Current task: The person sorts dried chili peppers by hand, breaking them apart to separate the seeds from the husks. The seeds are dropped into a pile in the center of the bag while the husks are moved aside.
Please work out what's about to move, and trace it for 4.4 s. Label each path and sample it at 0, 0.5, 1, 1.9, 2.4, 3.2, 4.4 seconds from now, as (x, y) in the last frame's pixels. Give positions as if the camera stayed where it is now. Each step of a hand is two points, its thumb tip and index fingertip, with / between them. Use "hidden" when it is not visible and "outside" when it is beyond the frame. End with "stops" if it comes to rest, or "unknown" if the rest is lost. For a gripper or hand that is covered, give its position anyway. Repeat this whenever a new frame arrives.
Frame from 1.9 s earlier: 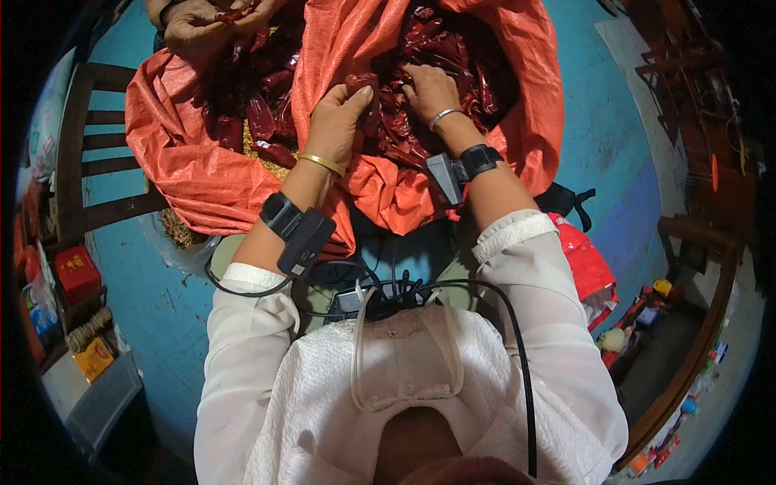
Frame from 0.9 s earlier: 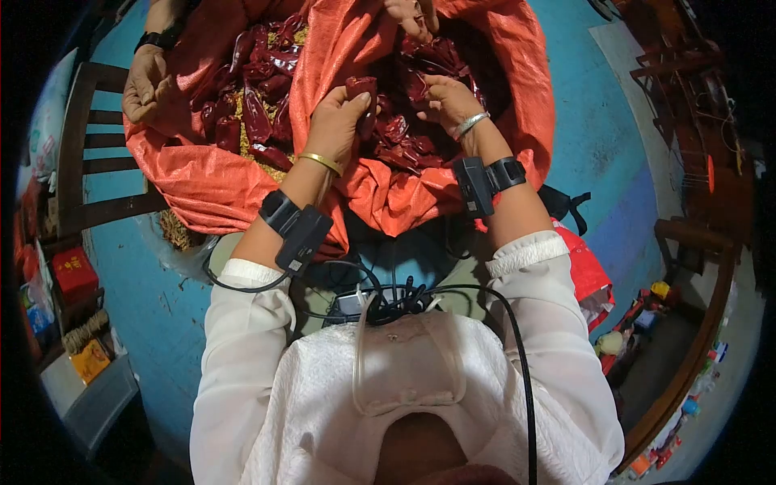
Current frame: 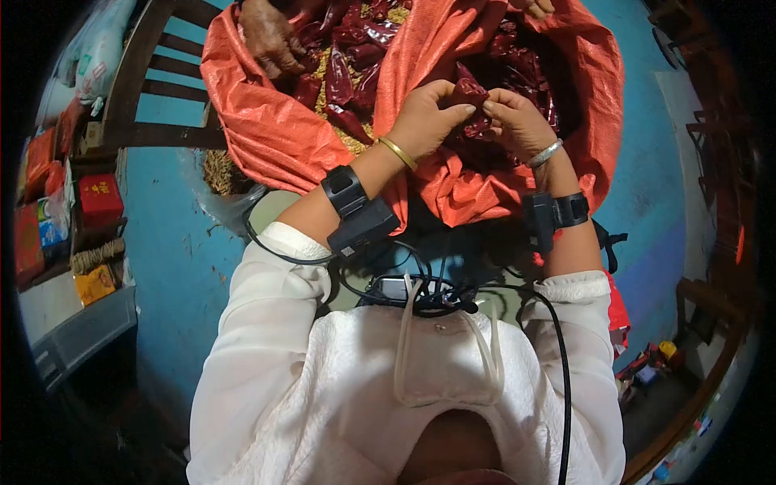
dried red chili pepper: (469, 93) (423, 82) hidden hidden hidden hidden hidden
dried red chili pepper: hidden hidden hidden hidden (380, 96) (387, 99) (414, 78)
left hand: (472, 108)/(472, 99) (343, 50)/(329, 41) (411, 134)/(404, 106) (370, 112)/(378, 94) (346, 118)/(351, 113) (348, 102)/(348, 100) (375, 92)/(367, 83)
right hand: (486, 99)/(483, 103) (435, 85)/(430, 88) (413, 66)/(414, 56) (392, 118)/(389, 113) (412, 99)/(408, 90) (414, 118)/(416, 104) (426, 79)/(429, 67)

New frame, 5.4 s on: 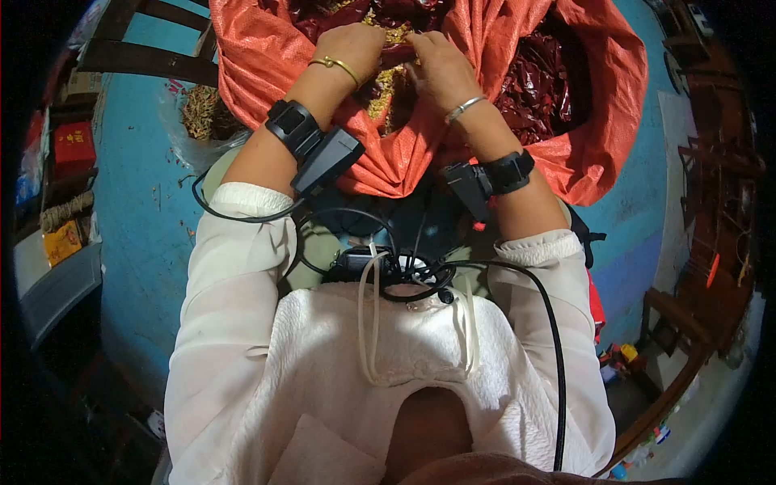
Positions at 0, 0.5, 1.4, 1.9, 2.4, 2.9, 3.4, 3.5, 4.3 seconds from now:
dried red chili pepper: (396, 53) (370, 60) (400, 47) (400, 56) (407, 28) hidden hidden hidden hidden
left hand: (375, 54)/(370, 43) (343, 40)/(334, 25) (355, 32)/(352, 21) (361, 54)/(357, 43) (354, 80)/(362, 70) (373, 64)/(378, 53) (371, 58)/(376, 54) (369, 54)/(374, 50) (412, 56)/(412, 45)
right hand: (412, 62)/(408, 38) (406, 67)/(400, 52) (417, 53)/(417, 41) (419, 58)/(416, 46) (439, 41)/(432, 23) (570, 66)/(575, 57) (416, 80)/(417, 71) (415, 77)/(418, 70) (416, 51)/(414, 56)

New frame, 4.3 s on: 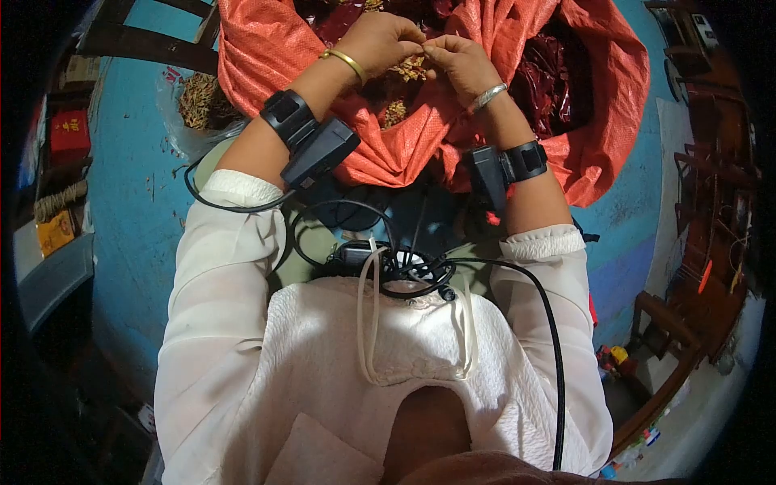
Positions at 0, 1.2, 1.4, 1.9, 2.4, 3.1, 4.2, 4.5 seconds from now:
chili stem with seed core: (423, 50) (414, 54) (419, 50) (413, 33) (412, 36) (411, 41) hidden hidden
left hand: (419, 50)/(419, 40) (390, 61)/(387, 62) (387, 59)/(382, 56) (404, 26)/(409, 32) (403, 30)/(410, 35) (403, 32)/(400, 29) (244, 31)/(242, 26) (375, 52)/(374, 44)
right hand: (424, 46)/(421, 50) (419, 59)/(421, 52) (421, 51)/(420, 53) (418, 38)/(409, 39) (416, 36)/(413, 39) (416, 42)/(413, 42) (396, 61)/(404, 56) (399, 50)/(407, 47)

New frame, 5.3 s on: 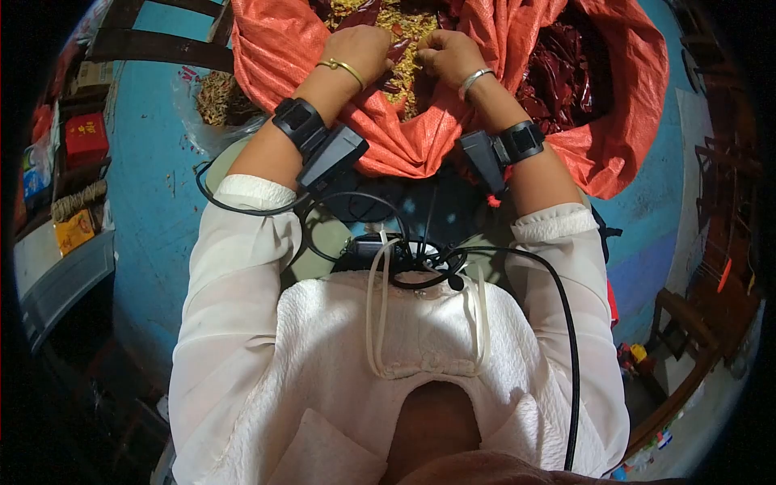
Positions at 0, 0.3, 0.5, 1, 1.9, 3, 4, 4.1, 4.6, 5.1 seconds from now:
dried red chili pepper: (398, 50) (387, 32) (392, 15) (400, 14) (468, 21) hidden hidden hidden hidden hidden
dried red chili pepper: hidden hidden hidden hidden hidden hidden (425, 34) (425, 33) (510, 20) hidden
left hand: (389, 57)/(377, 45) (381, 40)/(370, 29) (384, 27)/(373, 17) (393, 11)/(386, 19) outside (429, 17)/(430, 10) (416, 36)/(411, 35) (404, 22)/(399, 19) (378, 18)/(370, 6) (393, 20)/(384, 9)
right hand: (419, 51)/(418, 48) (409, 59)/(409, 56) (399, 78)/(404, 69) (423, 27)/(414, 31) (480, 17)/(473, 19) (433, 77)/(432, 61) (425, 28)/(423, 39) (430, 30)/(429, 39) (519, 25)/(518, 24) (607, 70)/(613, 71)

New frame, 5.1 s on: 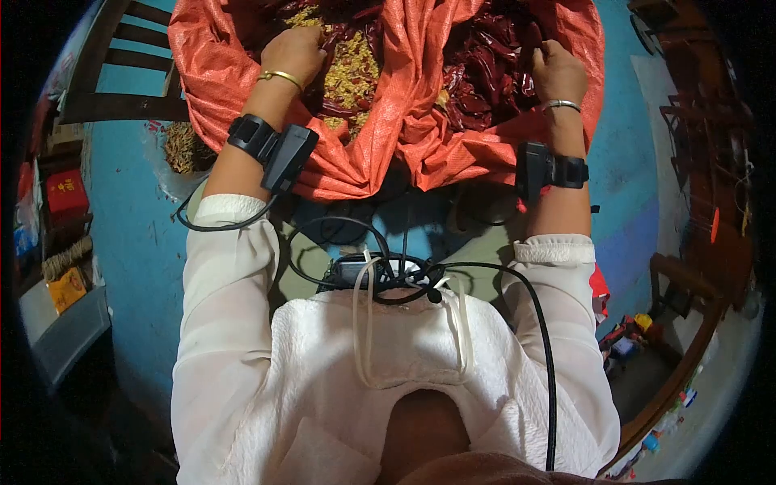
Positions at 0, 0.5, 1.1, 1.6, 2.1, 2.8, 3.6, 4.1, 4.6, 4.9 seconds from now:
chili stem with seed core: hidden hidden hidden hidden hidden (338, 48) (354, 45) (366, 54) (382, 64) (363, 70)
left hand: (322, 50)/(314, 40) (328, 46)/(322, 36) (336, 45)/(332, 40) (342, 38)/(348, 16) (324, 50)/(324, 47) (331, 37)/(335, 34) (345, 44)/(349, 39) (358, 41)/(360, 40) (374, 59)/(380, 70) (357, 67)/(363, 74)
right hand: (538, 50)/(545, 49) (452, 76)/(455, 68) (409, 20)/(407, 11) (350, 77)/(350, 65) (360, 69)/(358, 63) (351, 53)/(344, 51) (361, 42)/(356, 48) (377, 43)/(371, 49) (388, 63)/(375, 61) (370, 72)/(357, 63)

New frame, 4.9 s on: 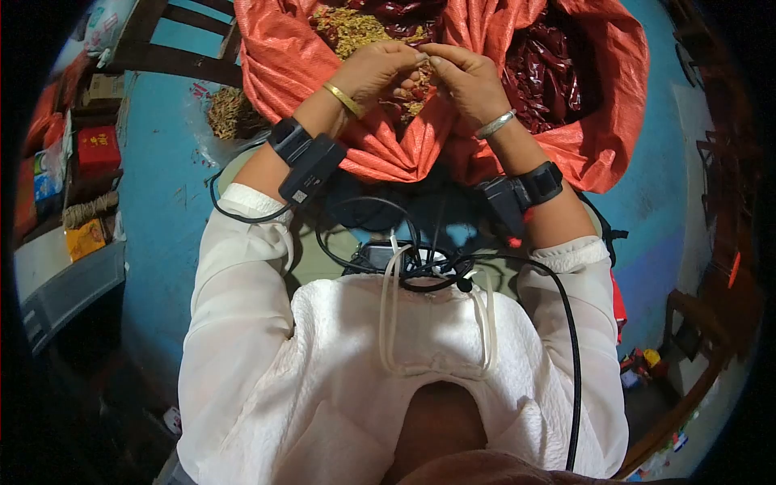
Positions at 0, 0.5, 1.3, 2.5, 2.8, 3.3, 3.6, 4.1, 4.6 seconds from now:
chili stem with seed core: hidden hidden hidden hidden hidden (371, 20) (373, 27) (369, 26) (388, 29)
left hand: (421, 54)/(425, 62) (197, 106)/(191, 101) (357, 30)/(358, 12) (371, 24)/(365, 16) (367, 24)/(364, 20) (372, 16)/(368, 26) (373, 24)/(367, 38) (368, 24)/(366, 35) (380, 23)/(386, 28)
right hand: (432, 61)/(420, 51) (435, 57)/(427, 49) (439, 62)/(431, 55) (430, 63)/(422, 58) (431, 60)/(424, 56) (422, 38)/(425, 28) (449, 25)/(451, 22) (440, 22)/(439, 22) (399, 29)/(400, 35)

